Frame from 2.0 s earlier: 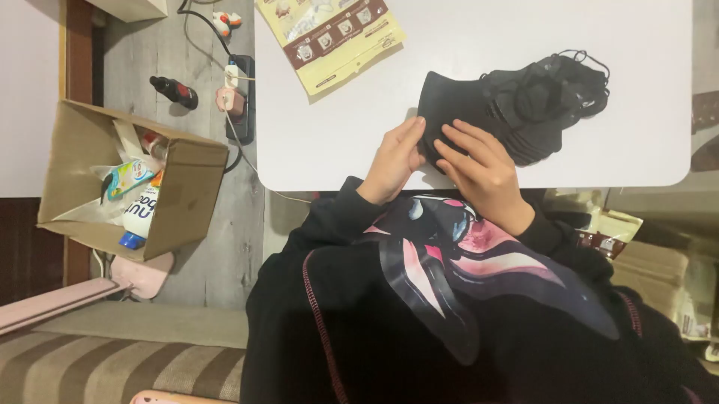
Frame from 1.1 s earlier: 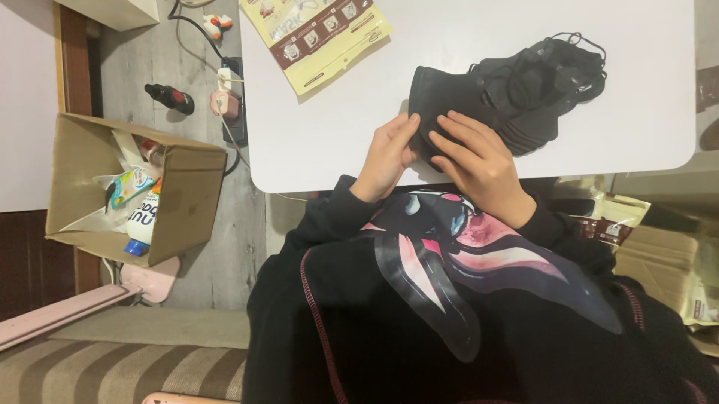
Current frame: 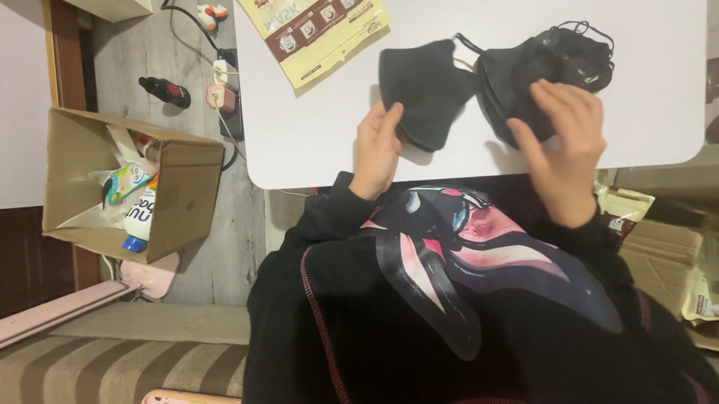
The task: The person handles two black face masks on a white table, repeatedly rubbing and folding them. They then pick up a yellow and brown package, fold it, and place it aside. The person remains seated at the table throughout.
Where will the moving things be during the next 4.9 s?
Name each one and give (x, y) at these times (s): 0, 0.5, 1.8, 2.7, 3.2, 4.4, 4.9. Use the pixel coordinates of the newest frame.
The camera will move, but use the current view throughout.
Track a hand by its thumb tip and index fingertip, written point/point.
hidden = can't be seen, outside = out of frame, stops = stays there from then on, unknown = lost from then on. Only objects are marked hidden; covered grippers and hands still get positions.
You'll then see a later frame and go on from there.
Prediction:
left hand: (397, 106)/(406, 110) (391, 105)/(398, 110) (403, 114)/(417, 96) (389, 102)/(399, 87) (406, 112)/(420, 94) (391, 102)/(408, 86) (398, 104)/(417, 95)
right hand: (513, 114)/(534, 89) (536, 116)/(545, 99) (419, 146)/(423, 129) (549, 100)/(541, 86) (455, 135)/(446, 123) (517, 123)/(526, 92) (535, 116)/(524, 110)

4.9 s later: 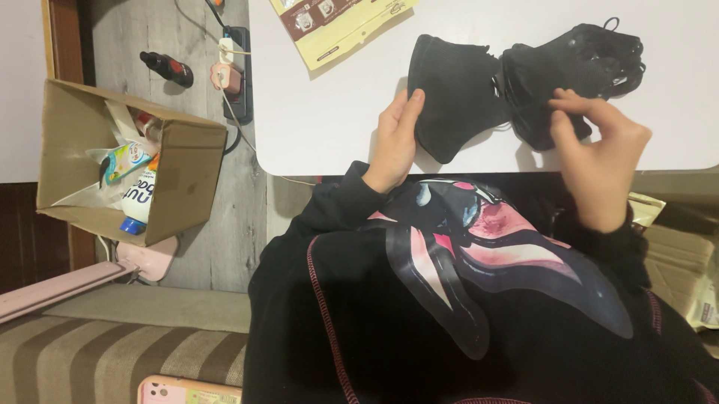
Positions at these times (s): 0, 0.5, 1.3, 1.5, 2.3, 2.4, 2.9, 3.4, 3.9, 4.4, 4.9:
stack of black face masks: (454, 93) (443, 89) (460, 81) (453, 91) (446, 88) (446, 89) (443, 86) (447, 87) (452, 84) (433, 86) (433, 86)
left hand: (419, 94)/(438, 85) (409, 90)/(427, 80) (422, 98)/(439, 79) (418, 95)/(432, 76) (414, 93)/(426, 74) (415, 93)/(427, 75) (412, 92)/(426, 77) (416, 94)/(430, 75) (426, 95)/(437, 80) (404, 90)/(409, 68) (404, 93)/(409, 70)
right hand: (564, 114)/(552, 106) (570, 122)/(561, 96) (444, 161)/(436, 124) (500, 139)/(505, 95) (564, 117)/(562, 115) (559, 118)/(561, 113) (626, 87)/(630, 85) (538, 115)/(534, 112) (444, 172)/(441, 125) (534, 124)/(548, 96) (548, 137)/(547, 100)

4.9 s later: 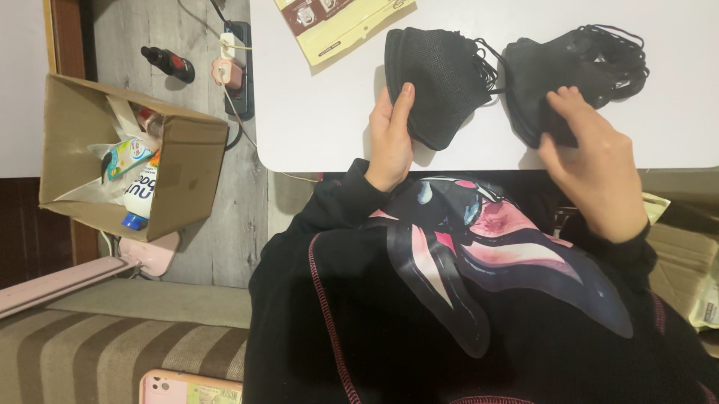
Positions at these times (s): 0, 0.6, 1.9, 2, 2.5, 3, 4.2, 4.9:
left hand: (407, 89)/(412, 66) (406, 88)/(412, 64) (419, 92)/(430, 83) (420, 92)/(431, 84) (420, 91)/(432, 77) (419, 91)/(430, 75) (411, 89)/(417, 68) (418, 92)/(427, 75)
right hand: (553, 135)/(552, 98) (569, 131)/(554, 105) (530, 127)/(550, 91) (533, 126)/(549, 96) (554, 124)/(551, 101) (589, 108)/(584, 94) (526, 132)/(547, 96) (607, 98)/(601, 90)

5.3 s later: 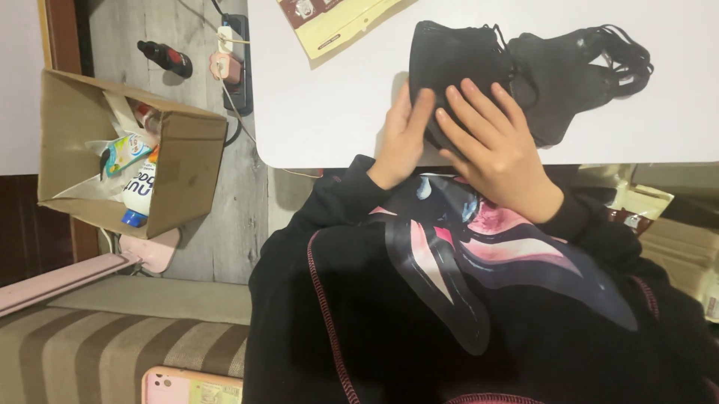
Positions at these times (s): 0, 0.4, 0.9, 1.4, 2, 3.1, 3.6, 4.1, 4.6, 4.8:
stack of black face masks: (456, 71) (447, 82) (432, 77) (446, 78) (449, 82) (447, 82) (446, 79) (453, 75) (437, 77) (437, 77)
left hand: (425, 90)/(439, 79) (422, 85)/(428, 64) (402, 81)/(407, 58) (423, 87)/(432, 63) (430, 89)/(434, 70) (422, 87)/(428, 69) (419, 87)/(430, 69) (437, 95)/(437, 72) (408, 82)/(415, 61) (408, 82)/(413, 60)
right hand: (442, 145)/(440, 113) (517, 118)/(547, 74) (574, 114)/(572, 72) (490, 120)/(486, 105) (498, 117)/(516, 77) (570, 112)/(561, 91) (485, 130)/(484, 111) (456, 170)/(453, 114) (523, 130)/(545, 90) (521, 137)/(540, 95)

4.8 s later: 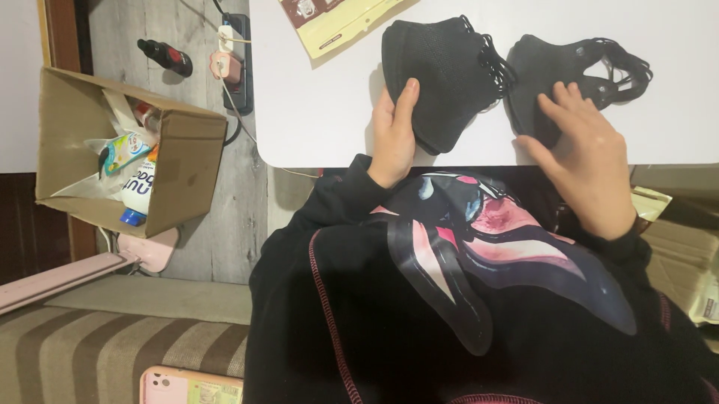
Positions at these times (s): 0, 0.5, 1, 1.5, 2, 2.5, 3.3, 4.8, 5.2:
left hand: (410, 84)/(416, 62) (412, 85)/(417, 63) (414, 85)/(421, 66) (423, 87)/(434, 65) (418, 85)/(424, 69) (410, 84)/(418, 63) (413, 86)/(422, 67) stops
right hand: (522, 140)/(541, 99) (566, 118)/(558, 85) (593, 99)/(599, 83) (483, 134)/(448, 121) (520, 117)/(559, 70) (525, 127)/(549, 84) (598, 92)/(594, 86) (529, 134)/(543, 96) (533, 132)/(545, 92)

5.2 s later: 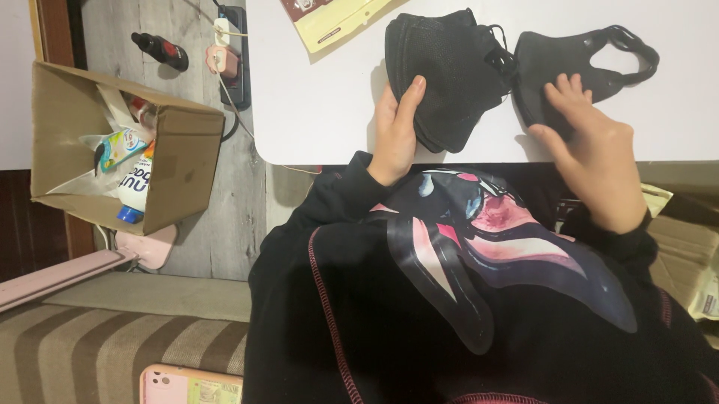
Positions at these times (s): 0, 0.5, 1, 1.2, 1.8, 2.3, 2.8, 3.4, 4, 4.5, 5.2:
stack of black face masks: (445, 77) (446, 77) (447, 78) (445, 77) (448, 78) (461, 74) (453, 80) (453, 81) (453, 82) (451, 80) (458, 70)
left hand: (418, 82)/(425, 63) (418, 81)/(424, 59) (418, 82)/(424, 61) (417, 81)/(424, 61) (419, 83)/(425, 63) (421, 82)/(436, 66) (432, 84)/(434, 67) (431, 84)/(433, 66) (430, 85)/(432, 67) (430, 85)/(430, 65) (420, 82)/(435, 65)
right hand: (536, 128)/(550, 86) (542, 119)/(552, 82) (564, 103)/(558, 105) (567, 103)/(563, 108) (593, 92)/(587, 82) (449, 147)/(443, 142) (531, 101)/(567, 59) (563, 99)/(565, 72) (577, 94)/(576, 70) (563, 108)/(558, 79) (445, 151)/(442, 123)

